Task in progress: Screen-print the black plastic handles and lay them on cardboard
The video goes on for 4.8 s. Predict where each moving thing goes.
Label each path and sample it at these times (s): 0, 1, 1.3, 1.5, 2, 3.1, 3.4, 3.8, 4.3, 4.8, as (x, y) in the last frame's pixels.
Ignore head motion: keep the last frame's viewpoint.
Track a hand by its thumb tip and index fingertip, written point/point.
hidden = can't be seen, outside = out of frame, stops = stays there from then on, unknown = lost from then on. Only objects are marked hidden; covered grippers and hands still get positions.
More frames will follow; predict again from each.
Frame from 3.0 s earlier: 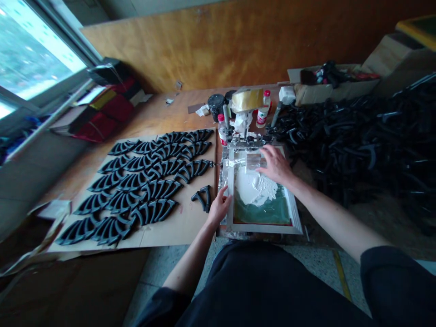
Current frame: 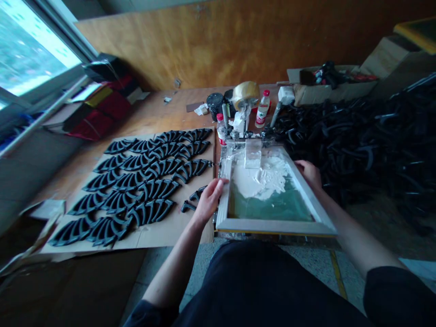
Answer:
aluminium screen-printing frame: (266, 187) (259, 190) (262, 188) (278, 158) (278, 139) (278, 139) (261, 189) (259, 188) (259, 188) (269, 180)
ink-covered squeegee: (253, 154) (254, 197) (254, 128) (254, 128) (254, 128) (254, 128) (254, 128) (248, 181) (252, 201) (250, 128)
black plastic handle: hidden hidden hidden (254, 189) (232, 198) (197, 209) (186, 213) stops
left hand: (222, 182)/(227, 180) (230, 196)/(227, 188) (225, 185)/(226, 180) (209, 151)/(222, 152) (234, 196)/(240, 200) (204, 140)/(224, 146) (226, 189)/(226, 184) (231, 195)/(227, 189) (231, 194)/(227, 190) (212, 167)/(227, 171)

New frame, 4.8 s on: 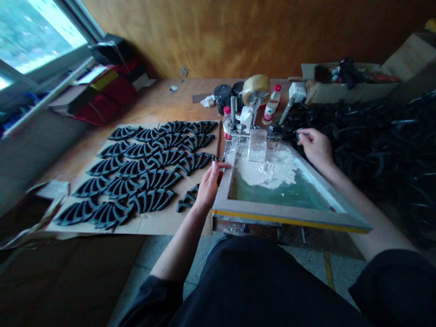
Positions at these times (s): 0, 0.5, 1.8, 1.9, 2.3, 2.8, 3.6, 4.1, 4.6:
aluminium screen-printing frame: (274, 180) (278, 142) (278, 142) (278, 142) (278, 142) (278, 142) (291, 139) (262, 190) (261, 189)
ink-covered squeegee: (257, 146) (257, 146) (257, 146) (257, 146) (257, 146) (257, 146) (257, 146) (257, 146) (261, 194)
black plastic handle: hidden (251, 184) (183, 190) (181, 191) (182, 189) stops
left hand: (216, 162)/(231, 167) (247, 181)/(253, 189) (191, 189)/(194, 195) (192, 189)/(194, 196) unknown
right hand: (298, 136)/(296, 134) (258, 187)/(260, 189) (196, 184)/(205, 182) (197, 187)/(202, 183) (288, 173)/(285, 170) (326, 189)/(330, 186) (245, 202)/(240, 194) (264, 163)/(265, 146) (262, 195)/(260, 199)

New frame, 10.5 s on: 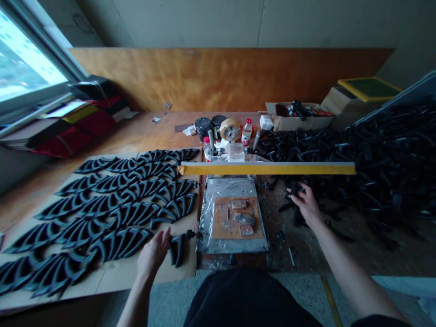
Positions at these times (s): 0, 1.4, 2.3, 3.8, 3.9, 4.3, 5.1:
aluminium screen-printing frame: (252, 167) (249, 210) (246, 211) (263, 161) (263, 161) (264, 157) (247, 210)
ink-covered squeegee: (236, 152) (236, 152) (239, 222) (238, 147) (238, 147) (238, 147) (237, 216)
black plastic handle: (295, 189) hidden hidden hidden hidden hidden (158, 258)
black plastic handle: hidden hidden hidden (286, 201) (273, 201) (237, 211) hidden
left hand: (170, 233)/(170, 234) (211, 210)/(212, 204) (215, 218)/(212, 209) unknown
right hand: (292, 195)/(296, 184) (270, 182)/(267, 178) (242, 220)/(237, 222) (285, 204)/(282, 200) (273, 202)/(271, 199) (241, 215)/(233, 212) (242, 214)/(237, 216)

